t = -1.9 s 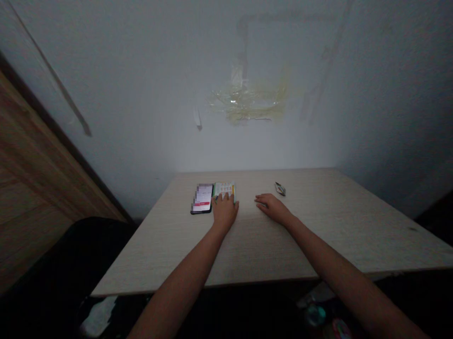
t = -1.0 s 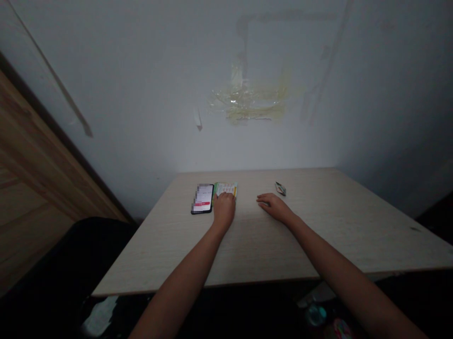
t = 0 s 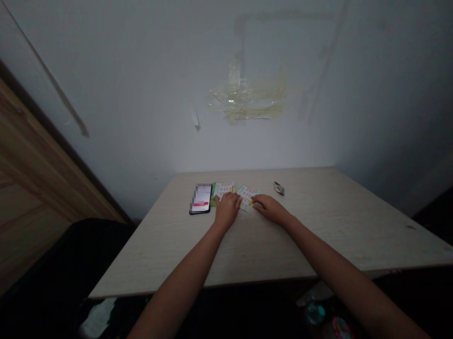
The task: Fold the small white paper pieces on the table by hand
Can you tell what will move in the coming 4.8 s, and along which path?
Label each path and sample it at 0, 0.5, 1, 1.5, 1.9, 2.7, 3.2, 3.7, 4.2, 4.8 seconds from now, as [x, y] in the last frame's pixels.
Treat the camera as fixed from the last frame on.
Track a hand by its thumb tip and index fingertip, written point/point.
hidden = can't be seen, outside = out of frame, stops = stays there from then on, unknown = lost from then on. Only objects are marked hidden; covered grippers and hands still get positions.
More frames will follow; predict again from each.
left hand: [241, 199]/[241, 198] [240, 202]/[238, 197] [240, 201]/[238, 198] [248, 207]/[247, 201] [250, 215]/[249, 207] [250, 205]/[246, 207] [249, 205]/[250, 204] [249, 207]/[251, 205] stops
right hand: [254, 206]/[250, 200] [257, 204]/[254, 202] [257, 205]/[255, 202] [257, 213]/[253, 201] [258, 215]/[253, 203] [258, 204]/[259, 202] [257, 201]/[259, 196] [256, 207]/[253, 204] [258, 203]/[255, 201] [258, 204]/[254, 200]

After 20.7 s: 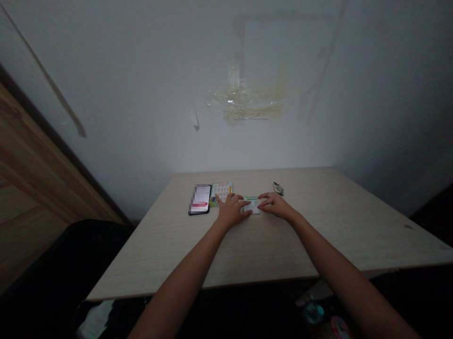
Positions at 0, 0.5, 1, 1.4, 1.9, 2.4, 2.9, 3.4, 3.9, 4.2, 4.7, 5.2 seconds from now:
right hand: [260, 207]/[259, 208] [259, 202]/[257, 202] [258, 198]/[256, 197] [258, 198]/[255, 195] [258, 201]/[256, 200] [258, 203]/[256, 200] [259, 208]/[256, 200] [260, 214]/[256, 200] [261, 207]/[259, 207] [261, 204]/[258, 204] [259, 199]/[256, 198] [258, 199]/[256, 195]

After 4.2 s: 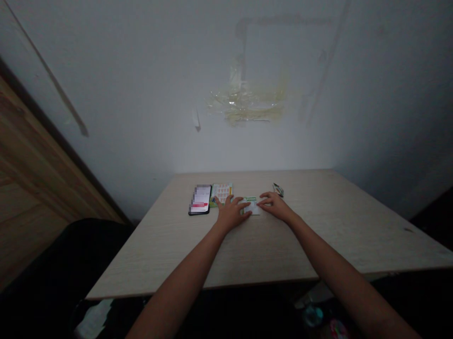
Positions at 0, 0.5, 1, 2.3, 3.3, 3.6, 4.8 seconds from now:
right hand: [261, 205]/[258, 205] [259, 200]/[256, 199] [258, 200]/[256, 196] [259, 209]/[257, 199] [261, 209]/[258, 205] [261, 207]/[259, 207] [258, 200]/[255, 196]

